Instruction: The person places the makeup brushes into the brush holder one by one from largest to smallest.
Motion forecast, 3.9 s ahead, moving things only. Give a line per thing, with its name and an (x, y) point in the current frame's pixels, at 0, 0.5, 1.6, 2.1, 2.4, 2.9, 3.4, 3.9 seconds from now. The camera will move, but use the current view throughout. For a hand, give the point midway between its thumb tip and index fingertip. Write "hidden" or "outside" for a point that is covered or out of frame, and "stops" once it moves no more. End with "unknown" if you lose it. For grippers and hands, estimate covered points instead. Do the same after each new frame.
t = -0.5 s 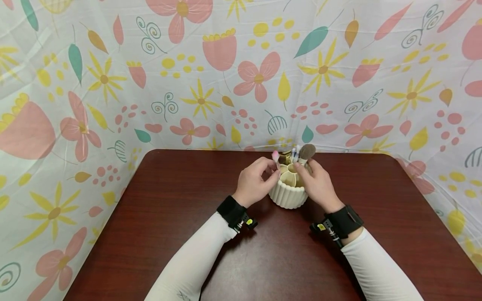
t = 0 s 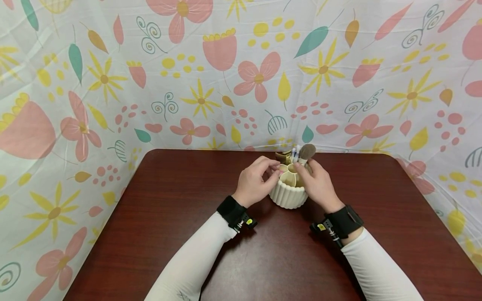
thin peach-tipped makeup brush: hidden hidden (249, 183) (249, 183) (249, 181) (249, 180) (252, 178) (259, 168)
left hand: (287, 170) (285, 169) (261, 169) (258, 179) (257, 183) (253, 180) (258, 183) (268, 170)

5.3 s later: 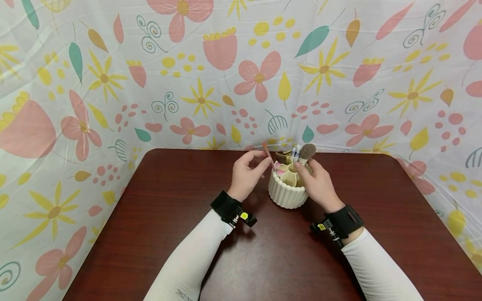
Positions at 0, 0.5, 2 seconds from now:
thin peach-tipped makeup brush: (270, 158) (276, 164) (280, 164)
left hand: (277, 159) (285, 166) (286, 162)

